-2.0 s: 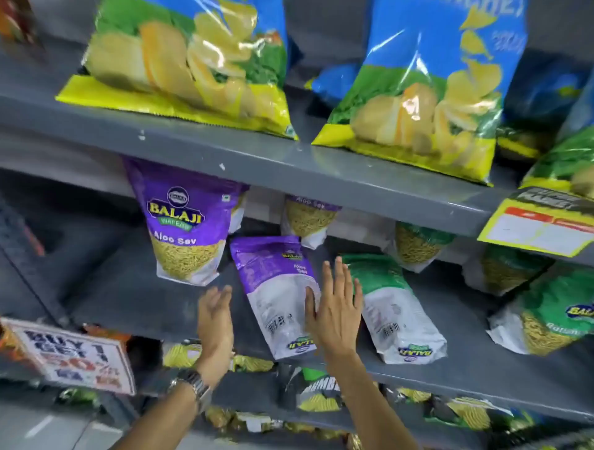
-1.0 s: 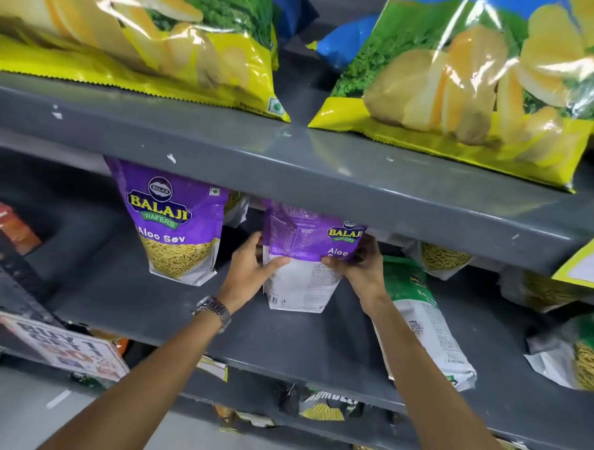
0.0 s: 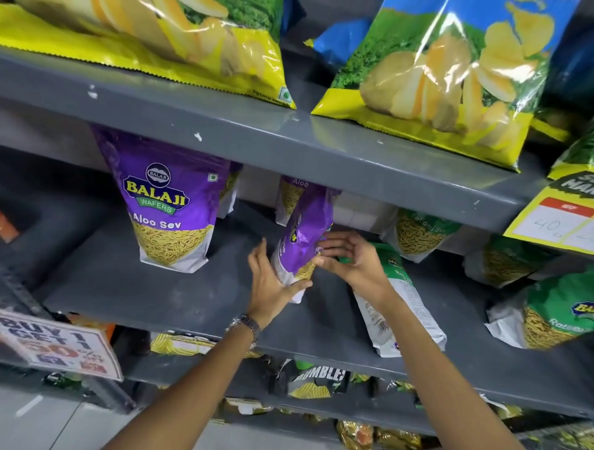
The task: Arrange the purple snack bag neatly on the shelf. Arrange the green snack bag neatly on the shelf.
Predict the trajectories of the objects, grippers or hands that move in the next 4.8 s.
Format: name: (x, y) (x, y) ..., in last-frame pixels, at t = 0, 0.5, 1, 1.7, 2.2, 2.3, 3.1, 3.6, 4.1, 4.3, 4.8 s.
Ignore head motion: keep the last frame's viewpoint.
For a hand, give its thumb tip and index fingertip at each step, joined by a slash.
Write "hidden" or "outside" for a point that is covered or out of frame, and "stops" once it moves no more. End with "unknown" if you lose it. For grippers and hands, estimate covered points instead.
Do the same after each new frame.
green Ratlami Sev bag: (405, 302) (405, 302) (405, 302) (405, 302) (402, 301) (406, 302) (467, 281) (483, 286) (489, 287) (481, 288) (472, 277)
left hand: (318, 284)/(266, 240) (270, 266)/(247, 228) (286, 269)/(259, 236) (302, 278)/(271, 254) (386, 299)/(379, 302) (386, 310)/(378, 303) (412, 300)/(401, 249) (462, 336)/(423, 283) (486, 326)/(436, 270) (479, 324)/(430, 270) (448, 297)/(414, 262)
right hand: (314, 262)/(325, 239) (314, 244)/(332, 224) (311, 241)/(334, 238) (372, 250)/(389, 245) (404, 290)/(408, 297) (406, 291)/(408, 295) (480, 285)/(476, 263) (479, 285)/(503, 266) (506, 306)/(501, 286) (497, 281)/(512, 262) (485, 281)/(501, 265)

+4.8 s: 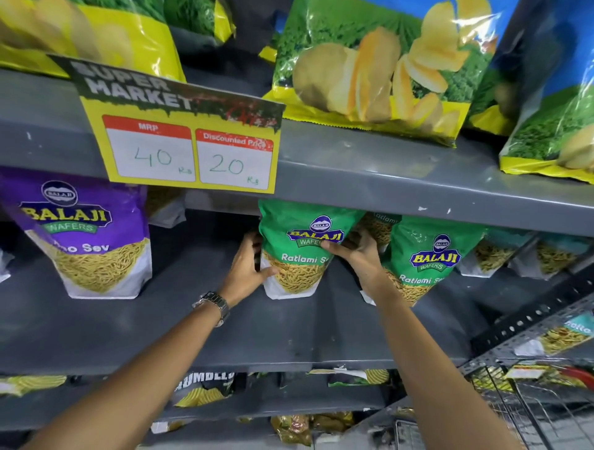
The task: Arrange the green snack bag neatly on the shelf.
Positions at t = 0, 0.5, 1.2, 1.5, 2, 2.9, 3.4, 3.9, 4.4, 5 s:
green Ratlami Sev bag: (303, 245) (305, 246) (307, 246) (307, 246) (307, 246) (307, 246) (307, 240) (319, 257) (328, 286) (332, 288)
green Ratlami Sev bag: (429, 260) (429, 260) (429, 260) (422, 266) (446, 282) (462, 299) stops
left hand: (287, 271)/(265, 239) (285, 248)/(275, 240) (378, 281)/(363, 269) (401, 253)/(381, 258) (408, 281)/(398, 280) (343, 311)/(342, 301) (269, 241)/(276, 242) (276, 266)/(277, 263) (277, 296)/(282, 288) (275, 300)/(283, 292)
right hand: (322, 247)/(337, 227) (323, 240)/(334, 229) (466, 276)/(463, 266) (440, 275)/(434, 265) (462, 301)/(455, 293) (401, 351)/(406, 340) (329, 268)/(322, 253) (338, 290)/(331, 278) (351, 311)/(341, 309) (356, 316)/(351, 304)

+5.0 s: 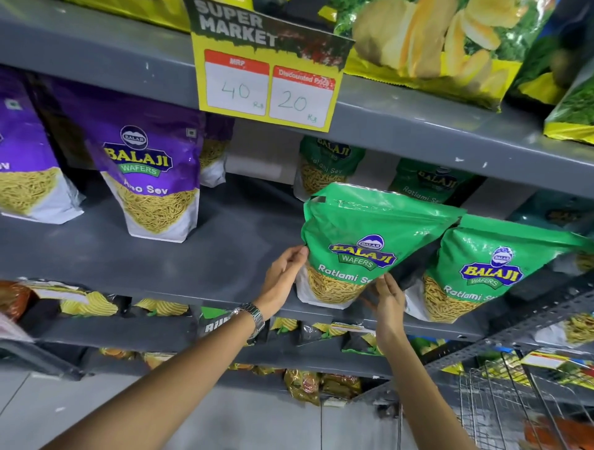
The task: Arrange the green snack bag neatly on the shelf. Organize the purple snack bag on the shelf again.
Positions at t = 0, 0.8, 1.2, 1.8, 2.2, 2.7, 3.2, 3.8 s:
purple Aloo Sev bag: (144, 167) (151, 172) (136, 176) (117, 200) (119, 202) (125, 196) stops
green Ratlami Sev bag: (360, 246) (331, 252) stops
purple Aloo Sev bag: (26, 158) (26, 158) (26, 158) (26, 158) (26, 158) (26, 158) (33, 138) (21, 163)
left hand: (307, 250)/(313, 248) (122, 187)/(123, 184) (104, 195)/(122, 198) (76, 223)/(102, 223) (77, 230)/(100, 229) (47, 217)/(50, 206) outside outside
right hand: (378, 278)/(375, 267) (177, 213)/(196, 196) (154, 222)/(173, 213) (134, 250)/(163, 240) (137, 255)/(160, 242) (94, 272)/(130, 262) (23, 197)/(53, 173) outside/(28, 202)

